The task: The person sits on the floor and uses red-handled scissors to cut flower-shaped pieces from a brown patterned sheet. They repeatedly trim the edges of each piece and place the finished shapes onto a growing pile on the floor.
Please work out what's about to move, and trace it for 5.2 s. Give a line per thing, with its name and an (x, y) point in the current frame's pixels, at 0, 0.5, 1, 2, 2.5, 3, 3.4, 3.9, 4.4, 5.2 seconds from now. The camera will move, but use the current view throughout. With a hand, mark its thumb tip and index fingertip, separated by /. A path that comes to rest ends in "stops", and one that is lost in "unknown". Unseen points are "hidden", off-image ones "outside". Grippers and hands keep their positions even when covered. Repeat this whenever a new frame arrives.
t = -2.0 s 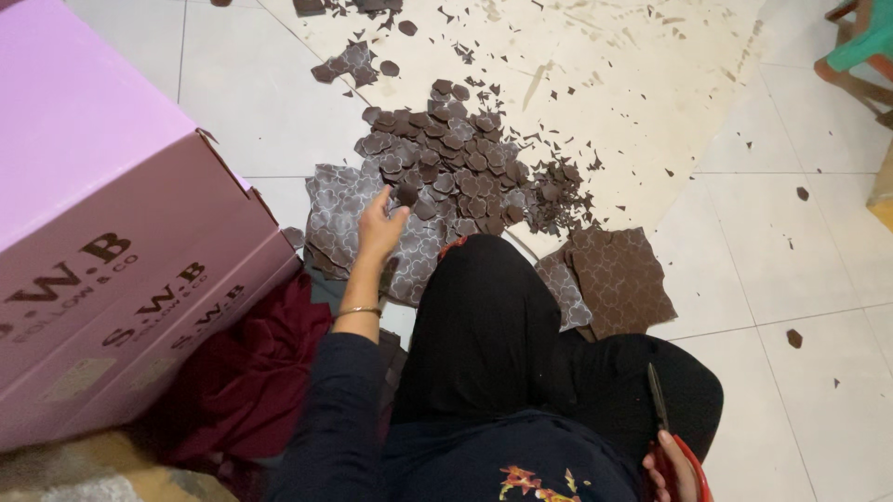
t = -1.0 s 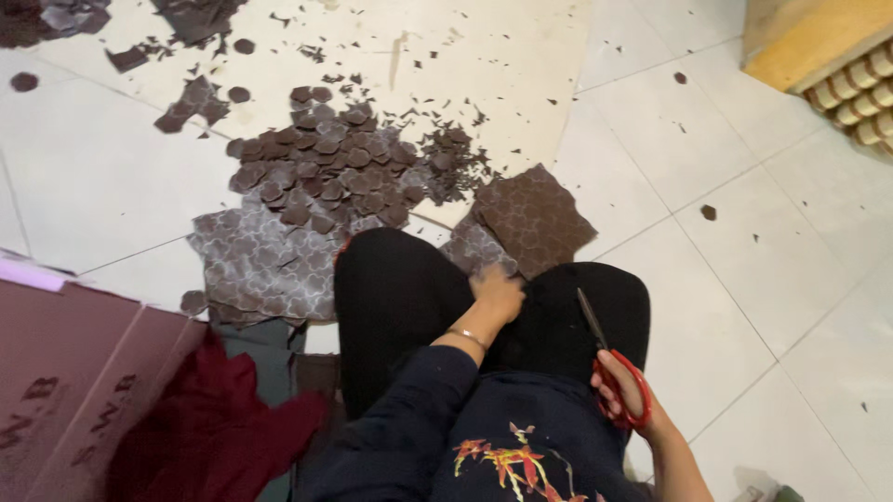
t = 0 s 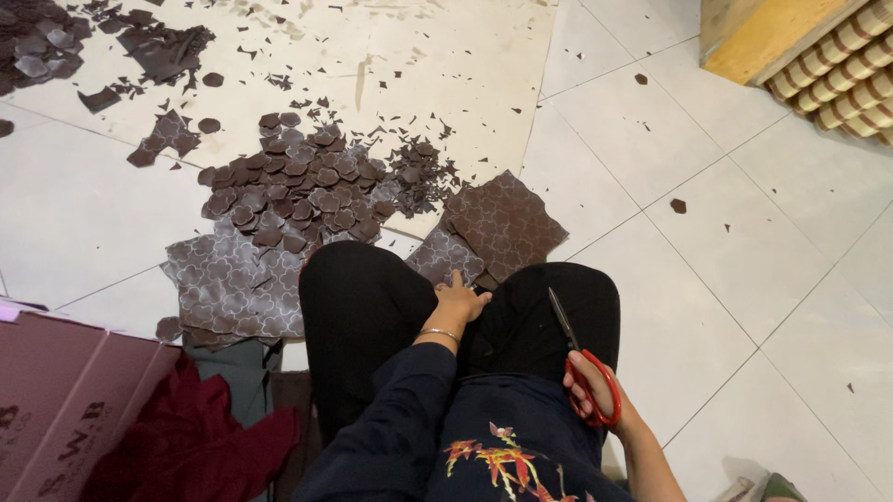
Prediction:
red-handled scissors: (575, 349) (575, 351) (570, 349) (630, 285) (736, 315) (777, 320) (720, 310) (639, 325) (560, 380) (560, 385)
brown flower-patterned sheet: (445, 257) (445, 257) (441, 256) (558, 241) (637, 285) (656, 277) (583, 321) (502, 223) (458, 191) (443, 193)
left hand: (503, 290)/(474, 286) (501, 280)/(469, 266) (492, 291)/(473, 268) (538, 349)/(559, 310) (493, 280)/(506, 285) (475, 274)/(476, 258) (511, 323)/(528, 307) (486, 280)/(491, 256) (460, 265)/(460, 228) (450, 274)/(446, 230)
right hand: (574, 348)/(569, 380) (572, 347)/(567, 380) (563, 347)/(560, 380) (580, 295)/(584, 276) (654, 328)/(665, 301) (686, 329)/(694, 292) (650, 342)/(651, 303) (612, 348)/(601, 314) (551, 410)/(532, 379) (563, 420)/(540, 393)

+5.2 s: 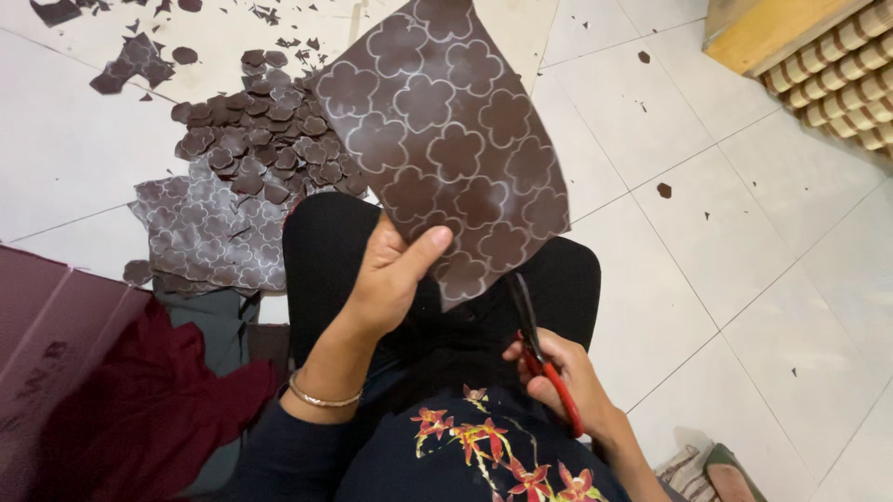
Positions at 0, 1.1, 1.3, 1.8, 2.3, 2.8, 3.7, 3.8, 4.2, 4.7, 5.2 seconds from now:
red-handled scissors: (536, 351) (617, 297) (575, 321) (542, 347) (541, 343) (541, 340) (549, 345) stops
brown flower-patterned sheet: (444, 146) (553, 203) (491, 202) (496, 200) (495, 208) (493, 217) (499, 220) (500, 220) (504, 227) (516, 236) (531, 240)
left hand: (441, 234)/(440, 188) (508, 281)/(516, 252) (488, 264)/(497, 236) (498, 268)/(500, 235) (508, 278)/(515, 249) (515, 285)/(519, 260) (517, 291)/(520, 260) (517, 291)/(520, 259) (515, 299)/(523, 269) (520, 304)/(526, 271) (525, 311)/(533, 274)
right hand: (537, 384)/(515, 358) (563, 300)/(556, 286) (550, 352)/(538, 313) (541, 392)/(527, 362) (546, 388)/(525, 363) (567, 390)/(527, 369) (584, 396)/(552, 380) (582, 397)/(556, 381) (586, 405)/(562, 383) (581, 408)/(556, 388) (578, 403)/(549, 386)

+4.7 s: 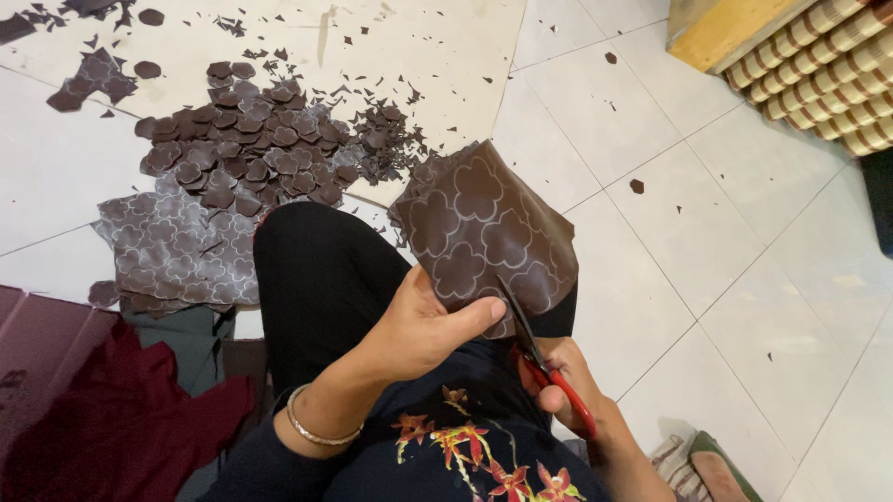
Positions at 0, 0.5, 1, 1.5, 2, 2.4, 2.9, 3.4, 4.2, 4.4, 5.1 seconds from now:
brown flower-patterned sheet: (488, 237) (504, 240) (513, 247) (510, 244) (509, 245) (507, 253) (506, 251) (518, 254) (511, 271) (511, 271) (502, 266)
left hand: (497, 305)/(501, 272) (502, 312)/(508, 274) (511, 323)/(522, 280) (490, 296)/(503, 273) (492, 289)/(503, 263) (494, 295)/(507, 261) (492, 290)/(503, 260) (501, 296)/(517, 253) (494, 298)/(519, 208) (494, 296)/(519, 208) (493, 295)/(525, 215)
right hand: (563, 406)/(540, 387) (560, 402)/(533, 386) (564, 397)/(532, 386) (572, 398)/(541, 389) (575, 395)/(552, 382) (569, 390)/(544, 382) (570, 384)/(537, 381) (562, 381)/(538, 382) (572, 385)/(543, 384) (575, 385)/(548, 384) (580, 378)/(537, 384)

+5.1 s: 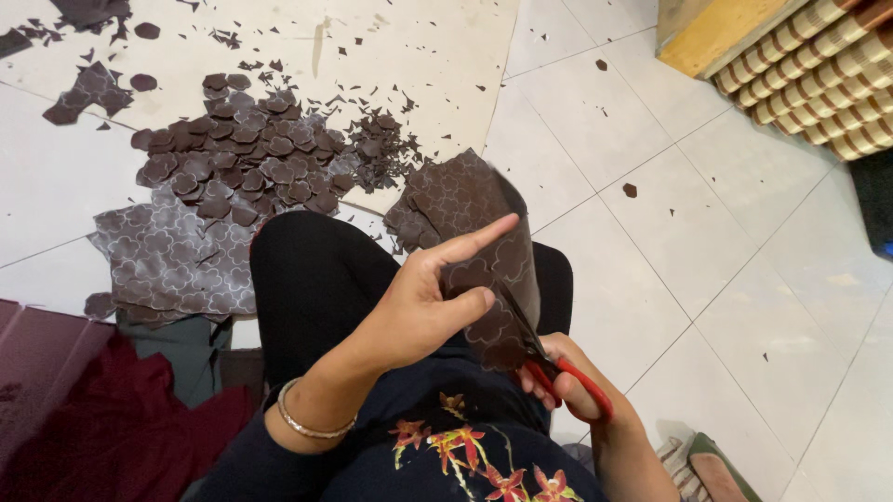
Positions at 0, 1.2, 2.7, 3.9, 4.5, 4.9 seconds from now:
red-handled scissors: (539, 353) (530, 348) (519, 356) (513, 349) (512, 344) (542, 325)
brown flower-patterned strip: hidden hidden hidden hidden (475, 330) (455, 279)
left hand: (488, 300)/(518, 222) (483, 299)/(512, 220) (491, 302)/(506, 242) (489, 306)/(504, 239) (491, 309)/(507, 245) (465, 268)/(458, 253)
right hand: (576, 382)/(534, 389) (564, 373)/(529, 385) (552, 385)/(510, 393) (548, 377)/(511, 396) (546, 363)/(509, 388) (543, 346)/(520, 348)

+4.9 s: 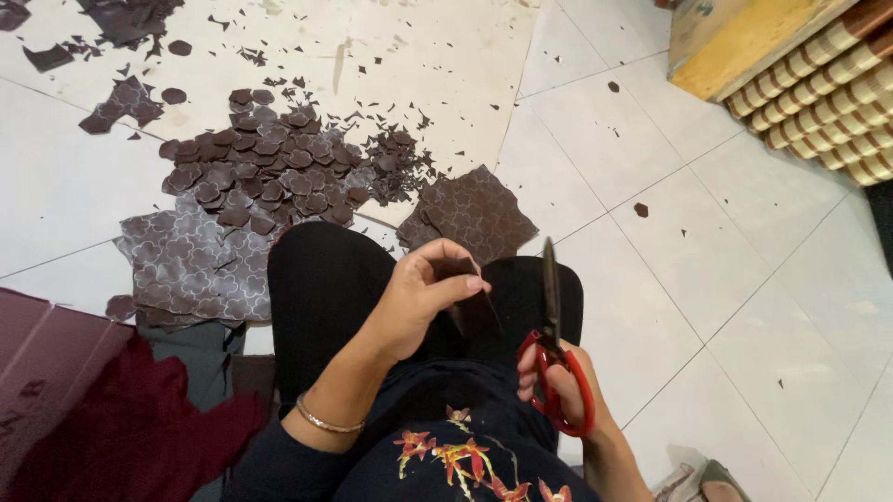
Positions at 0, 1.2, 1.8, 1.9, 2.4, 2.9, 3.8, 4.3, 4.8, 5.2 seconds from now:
red-handled scissors: (551, 342) (561, 312) (523, 341) (523, 341) (527, 347) (532, 352) (538, 359) (541, 359) (543, 356) (541, 352)
brown flower-patterned strip: (466, 293) (439, 295) (438, 300) (439, 300) (441, 302) (439, 304) (439, 301) (443, 298) (448, 296) (446, 291)
left hand: (476, 282)/(470, 267) (499, 294)/(514, 272) (501, 307)/(500, 286) (502, 308)/(502, 287) (509, 315)/(500, 289) (510, 321)/(499, 292) (513, 331)/(498, 296) (516, 330)/(498, 295) (517, 330)/(500, 295) (515, 323)/(498, 290)
right hand: (552, 363)/(528, 364) (549, 350)/(518, 311) (527, 390)/(493, 334) (530, 392)/(495, 337) (543, 398)/(498, 348) (552, 405)/(503, 362) (577, 413)/(520, 379) (582, 413)/(526, 383) (587, 413)/(516, 368) (586, 401)/(507, 356)

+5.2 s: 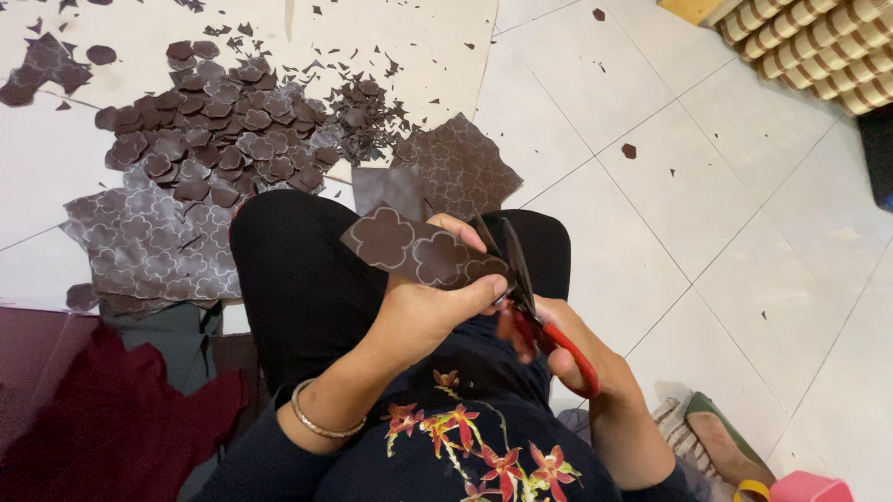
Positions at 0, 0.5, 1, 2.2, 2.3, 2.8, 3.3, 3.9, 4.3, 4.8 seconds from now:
red-handled scissors: (527, 308) (526, 308) (526, 306) (611, 312) (608, 315) (601, 317) (597, 319) (594, 324) (609, 319) (670, 347)
brown flower-patterned strip: (423, 252) (419, 252) (426, 255) (459, 34) (476, 4) (524, 58) (594, 108) (644, 188) (594, 202) (568, 301)
left hand: (498, 281)/(478, 248) (493, 279)/(473, 248) (498, 285)/(479, 253) (492, 65)/(507, 33) (508, 52)/(521, 10) (555, 119)/(565, 45) (630, 144)/(635, 88) (655, 228)/(676, 186) (588, 236)/(630, 195) (578, 315)/(609, 288)
right hand: (575, 356)/(494, 314) (583, 360)/(497, 318) (583, 352)/(501, 323) (600, 313)/(624, 305) (596, 308)/(623, 299) (609, 293)/(640, 280) (590, 304)/(618, 292) (588, 331)/(615, 317) (599, 308)/(623, 303) (606, 340)/(636, 325)

